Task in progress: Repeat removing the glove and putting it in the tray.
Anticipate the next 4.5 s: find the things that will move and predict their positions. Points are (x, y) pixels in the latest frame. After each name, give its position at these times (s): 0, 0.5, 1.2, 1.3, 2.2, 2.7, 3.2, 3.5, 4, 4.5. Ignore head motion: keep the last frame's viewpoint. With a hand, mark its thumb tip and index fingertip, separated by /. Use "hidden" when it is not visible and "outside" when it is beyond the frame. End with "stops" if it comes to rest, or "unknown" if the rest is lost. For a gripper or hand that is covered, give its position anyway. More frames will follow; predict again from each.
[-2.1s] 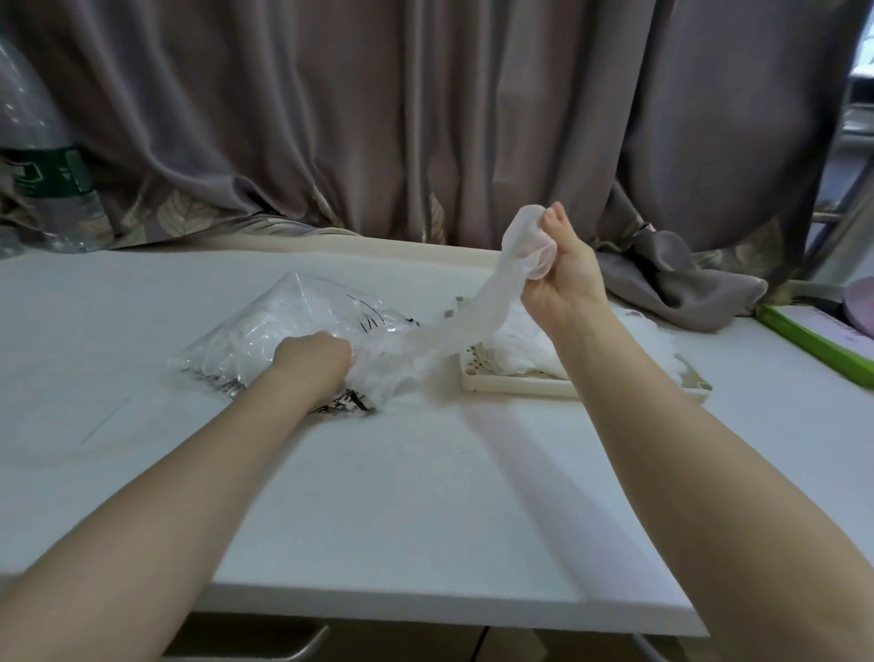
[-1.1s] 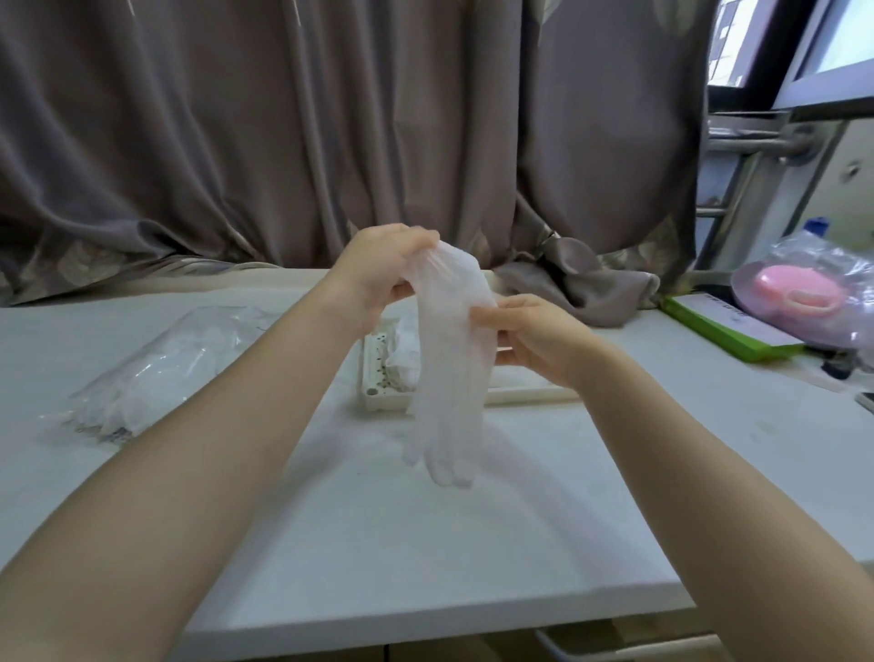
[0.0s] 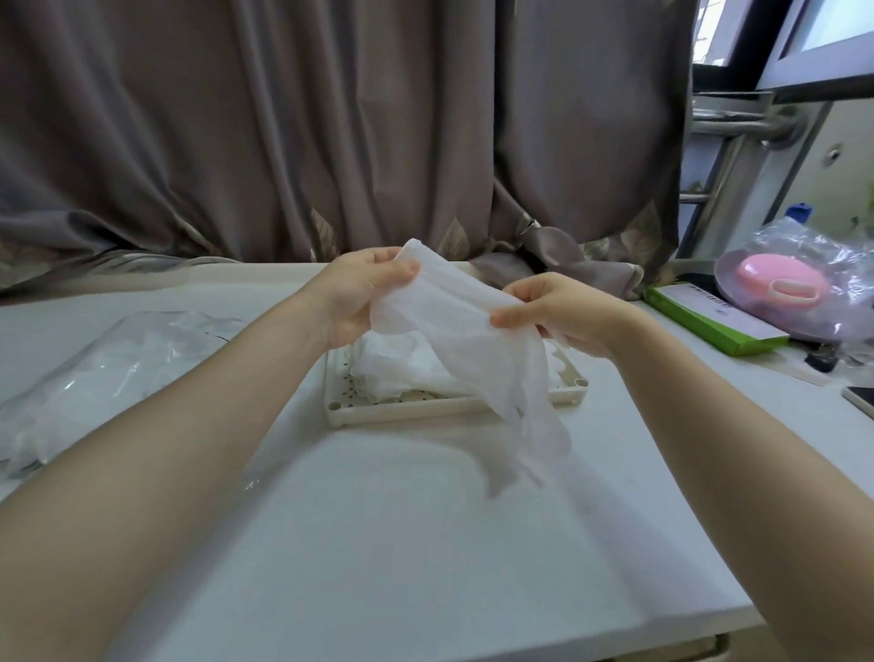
translucent white disposable glove: (478, 341) (445, 343) (447, 361) (443, 347) (390, 373) (390, 373) (390, 373) (390, 373) (390, 373) hidden
translucent white disposable glove: hidden hidden hidden hidden (255, 406) (250, 413) (317, 355) (321, 331) (348, 331) (433, 319)
left hand: (417, 268)/(427, 268) (397, 320)/(401, 315) (440, 331)/(435, 340) (440, 360)/(417, 346) (227, 375)/(239, 365) (242, 397)/(238, 407) (221, 386)/(210, 404) (235, 335)/(231, 336) (352, 225)/(350, 250) (337, 287)/(360, 269)
right hand: (487, 328)/(493, 330) (503, 326)/(495, 311) (452, 332)/(457, 328) (446, 380)/(464, 327) (285, 382)/(291, 403) (272, 422)/(269, 415) (381, 305)/(367, 305) (383, 275)/(352, 282) (388, 220)/(334, 247) (464, 296)/(454, 314)

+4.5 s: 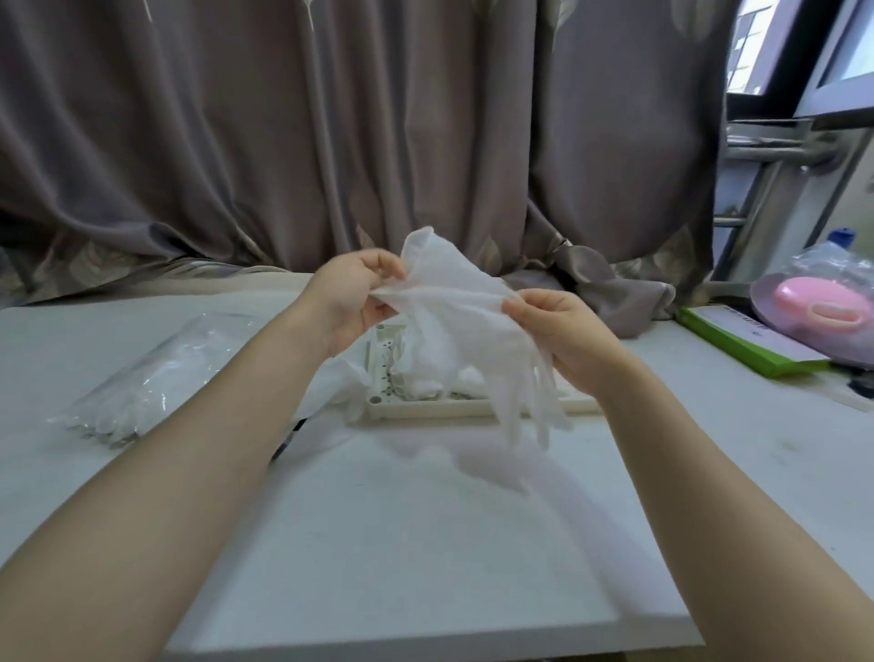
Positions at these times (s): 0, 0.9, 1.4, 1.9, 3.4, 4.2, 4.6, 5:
translucent white disposable glove: (471, 321) (491, 347) (474, 361) (461, 366) (461, 366) hidden hidden hidden
translucent white disposable glove: hidden hidden hidden hidden (370, 347) (411, 347) (478, 343) (496, 341)
left hand: (385, 290)/(408, 273) (430, 312)/(467, 306) (474, 337)/(469, 325) (442, 312)/(444, 300) (365, 372)/(356, 368) (389, 284)/(393, 295) (414, 296)/(428, 305) (432, 283)/(429, 302)
right hand: (500, 301)/(490, 317) (521, 329)/(525, 323) (465, 376)/(474, 326) (460, 329)/(476, 292) (463, 314)/(457, 303) (431, 333)/(439, 345) (528, 341)/(527, 349) (545, 312)/(543, 319)

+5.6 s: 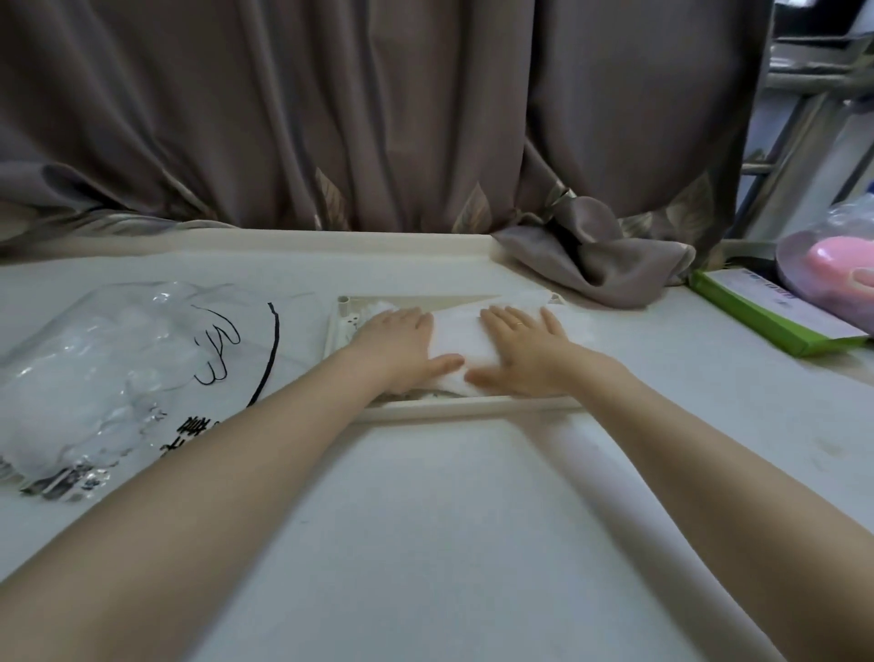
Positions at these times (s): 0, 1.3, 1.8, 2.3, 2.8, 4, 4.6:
translucent white disposable glove: hidden hidden (152, 380) (219, 375) (256, 431) (321, 389) (229, 441)
left hand: (459, 354)/(427, 317) (123, 377)/(142, 314) (190, 384)/(169, 331) (191, 394)/(187, 345) (229, 412)/(264, 369) (282, 296)/(314, 328) (232, 293)/(252, 338)
right hand: (466, 371)/(483, 307) (196, 388)/(181, 350) (208, 340)/(226, 353) (349, 273)/(337, 286) (284, 395)/(294, 375) (379, 404)/(371, 378) (291, 280)/(283, 303)

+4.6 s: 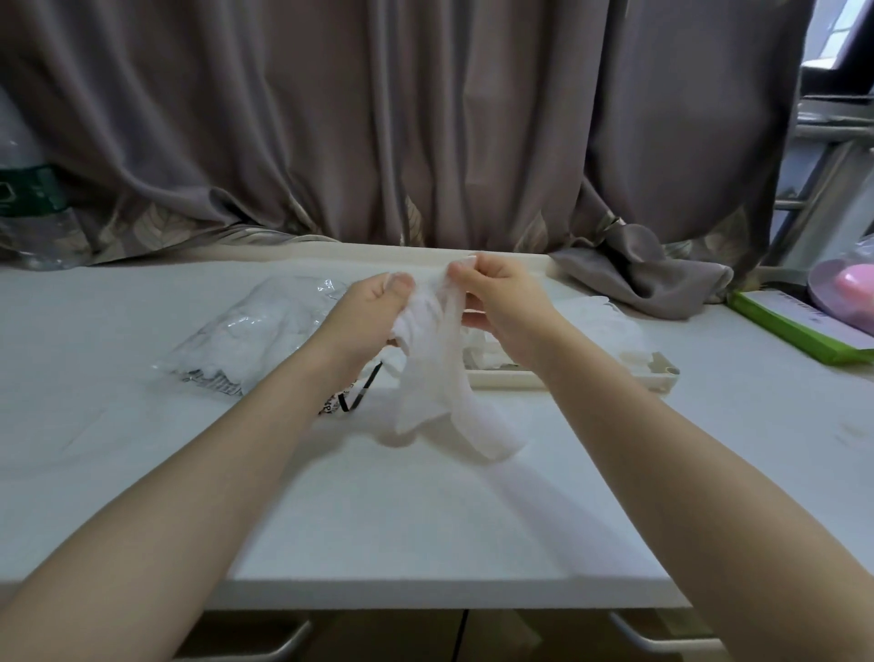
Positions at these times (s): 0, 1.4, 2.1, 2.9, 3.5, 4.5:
translucent white disposable glove: (437, 355) (570, 300) (584, 253) (548, 327) (572, 327) (572, 327)
translucent white disposable glove: hidden (422, 382) (422, 382) (422, 382) (422, 382) (389, 336)
left hand: (409, 274)/(422, 304) (569, 203)/(568, 211) (512, 224)/(512, 203) (551, 305)/(533, 307) (403, 300)/(416, 294) (345, 320)/(335, 348)
right hand: (447, 268)/(445, 281) (543, 265)/(532, 251) (613, 249)/(608, 253) (532, 323)/(536, 305) (467, 338)/(462, 322) (435, 311)/(439, 319)

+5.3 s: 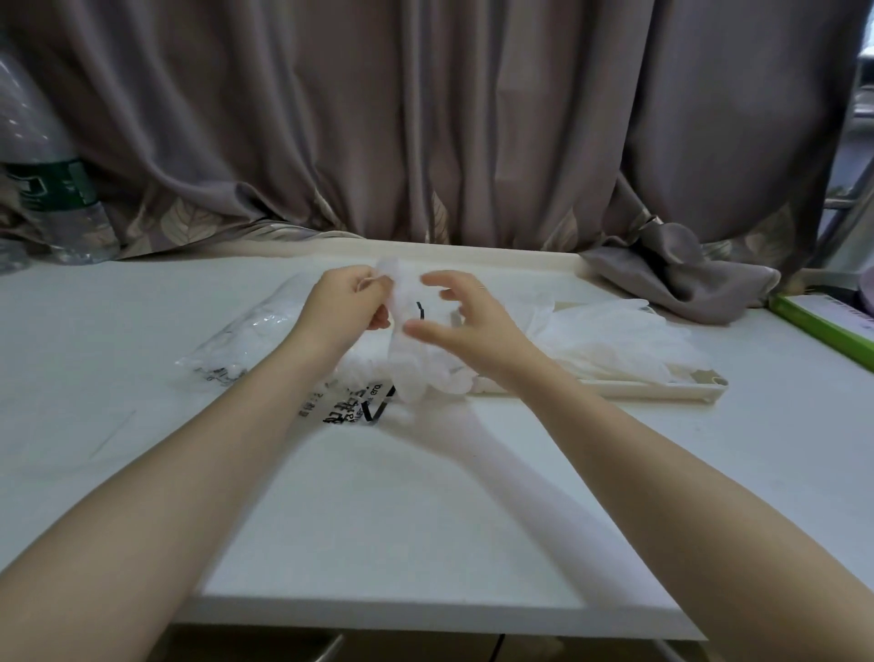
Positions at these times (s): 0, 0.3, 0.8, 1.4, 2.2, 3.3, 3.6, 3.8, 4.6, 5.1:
translucent white disposable glove: (414, 341) (435, 334) (549, 389) (625, 282) (602, 332) (587, 333) stops
translucent white disposable glove: hidden hidden hidden hidden hidden (395, 349) (399, 354) (404, 351) (431, 332) (432, 354)
left hand: (389, 277)/(393, 302) (412, 291)/(420, 300) (543, 326)/(539, 339) (556, 244)/(570, 250) (605, 333)/(588, 303) (377, 328)/(383, 313) (410, 369)/(406, 333) (401, 354)/(395, 354) (424, 352)/(394, 355) (411, 326)/(404, 326)
right hand: (403, 322)/(417, 281) (455, 306)/(441, 327) (505, 295)/(503, 331) (649, 284)/(659, 287) (582, 349)/(597, 303) (426, 347)/(415, 340) (421, 366)/(428, 369) (425, 349)/(430, 358) (474, 281)/(442, 301) (426, 301)/(424, 306)

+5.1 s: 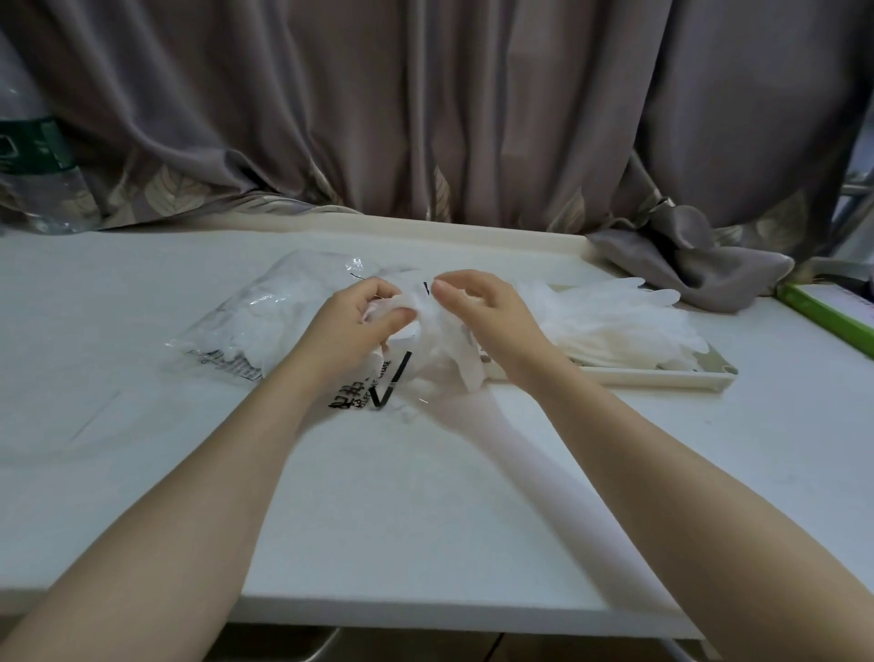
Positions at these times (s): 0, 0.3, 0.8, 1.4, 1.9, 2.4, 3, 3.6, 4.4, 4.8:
translucent white disposable glove: (437, 338) (423, 336) (405, 322) (442, 334) (573, 354) (634, 306) (608, 306) (588, 323) (603, 321) (603, 321)
left hand: (415, 309)/(407, 308) (409, 305)/(408, 290) (368, 253)/(396, 276) (408, 297)/(431, 292) (531, 306)/(533, 310) (537, 254)/(570, 262) (532, 283)/(557, 297) (565, 332)/(525, 299) (386, 325)/(391, 312) (387, 315)/(384, 322)
right hand: (432, 282)/(429, 287) (421, 294)/(420, 303) (437, 283)/(438, 298) (493, 295)/(464, 298) (549, 277)/(562, 289) (659, 298)/(684, 301) (675, 300)/(652, 299) (596, 350)/(619, 301) (420, 356)/(430, 340) (431, 331)/(432, 335)

